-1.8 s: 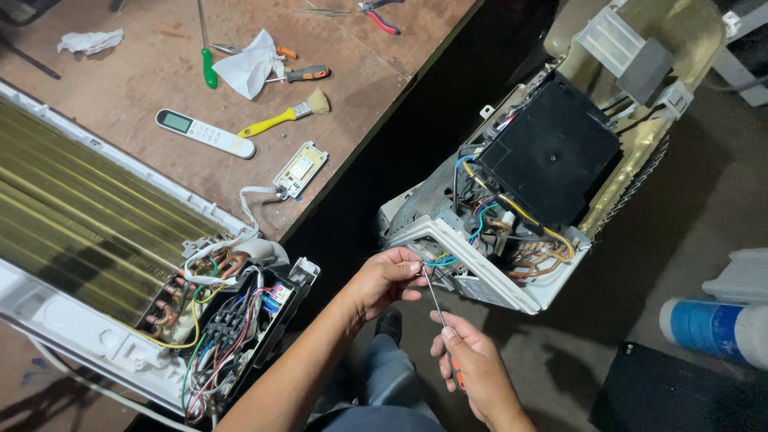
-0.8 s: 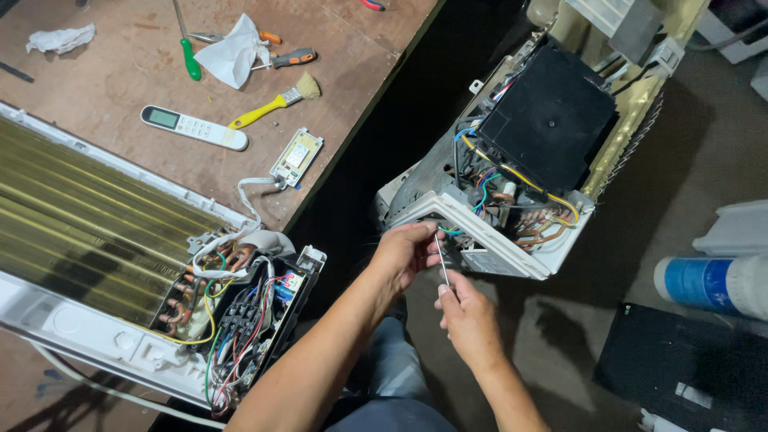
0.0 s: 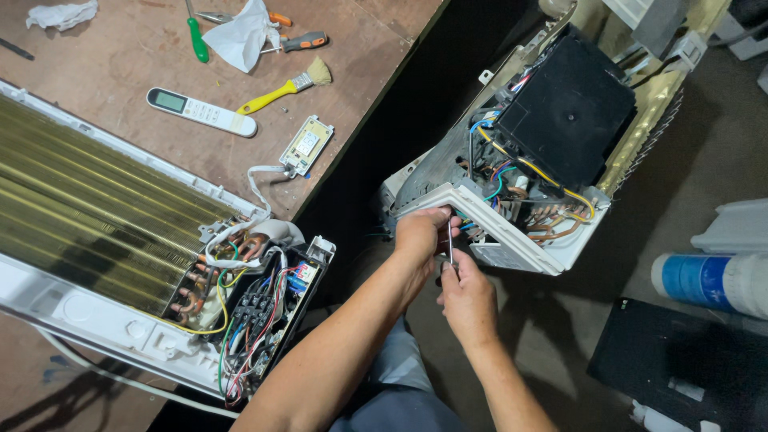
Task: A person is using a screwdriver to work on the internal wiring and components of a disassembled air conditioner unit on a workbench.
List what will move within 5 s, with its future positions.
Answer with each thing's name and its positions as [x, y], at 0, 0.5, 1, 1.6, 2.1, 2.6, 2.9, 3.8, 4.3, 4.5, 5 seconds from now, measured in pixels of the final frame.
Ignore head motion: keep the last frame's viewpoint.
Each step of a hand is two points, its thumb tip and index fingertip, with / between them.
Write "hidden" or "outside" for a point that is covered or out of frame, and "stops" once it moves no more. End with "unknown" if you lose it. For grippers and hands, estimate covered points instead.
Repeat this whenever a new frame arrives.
orange and gray long-shaft screwdriver: [452, 266] [442, 280] [432, 265] [423, 243] [419, 245] [426, 242] [425, 240] [424, 239] [420, 245] [418, 249] [421, 240]
left hand: [452, 216]/[453, 214] [455, 218]/[456, 218] [428, 278]/[417, 301] [430, 282]/[424, 261] [429, 275]/[414, 265] [421, 284]/[429, 274] [426, 271]/[424, 262] [430, 269]/[424, 273] [425, 275]/[426, 272] [427, 267]/[426, 269] [431, 268]/[430, 263]
right hand: [446, 272]/[446, 258] [443, 265]/[437, 255] [438, 251]/[427, 248] [435, 227]/[427, 230] [434, 221]/[426, 222] [440, 220]/[432, 219] [441, 215]/[433, 215] [440, 211]/[430, 218] [436, 209]/[425, 218] [439, 209]/[428, 218] [439, 207]/[430, 214]

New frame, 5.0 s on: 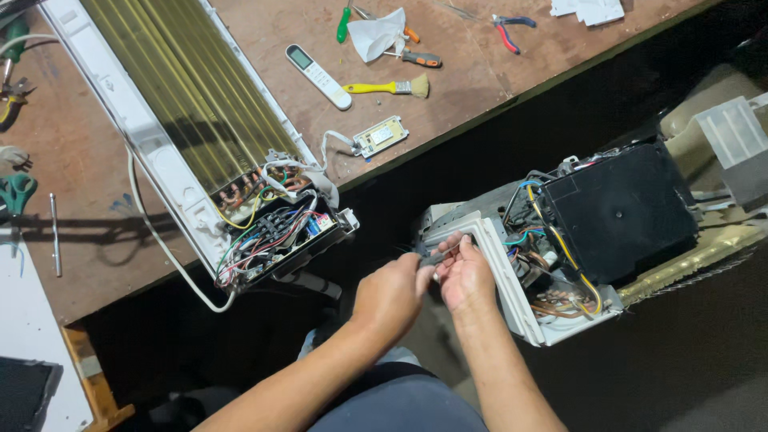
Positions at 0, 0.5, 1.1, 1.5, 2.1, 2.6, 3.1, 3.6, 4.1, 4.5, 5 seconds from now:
orange and gray long-shaft screwdriver: [433, 259] [433, 254] [418, 271] [424, 263] [431, 256] [437, 261] [440, 266] [439, 270] hidden hidden hidden
left hand: [427, 280]/[428, 276] [428, 293]/[421, 253] [424, 283]/[415, 276] [427, 267]/[419, 268] [435, 268]/[431, 261] [439, 267]/[432, 275] [452, 261]/[446, 270] [444, 275]/[440, 278] [441, 268]/[435, 271] [441, 262]/[442, 266] [431, 273]/[427, 272]
right hand: [465, 245]/[454, 246] [466, 245]/[452, 249] [516, 261]/[509, 240] [509, 236]/[522, 238] [492, 244]/[494, 234] [487, 238]/[495, 240] [484, 239]/[490, 238] [475, 247]/[483, 245] [472, 248]/[475, 249] [471, 242]/[479, 248] [467, 245]/[471, 242]

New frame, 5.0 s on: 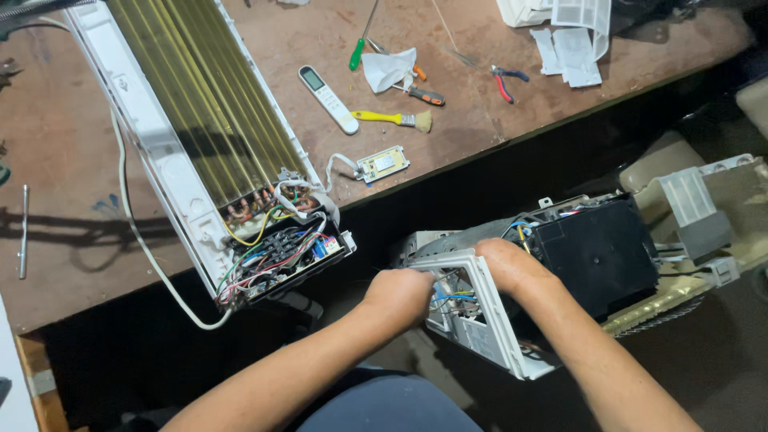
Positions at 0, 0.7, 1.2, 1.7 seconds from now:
orange and gray long-shaft screwdriver: hidden [422, 144] [384, 94] [392, 110]
left hand: [428, 304]/[423, 302] [401, 178]/[412, 164] [370, 113]/[373, 110] [372, 139]/[361, 133]
right hand: [463, 280]/[465, 277] [528, 298]/[524, 276] [499, 347]/[502, 324] [466, 287]/[467, 263]

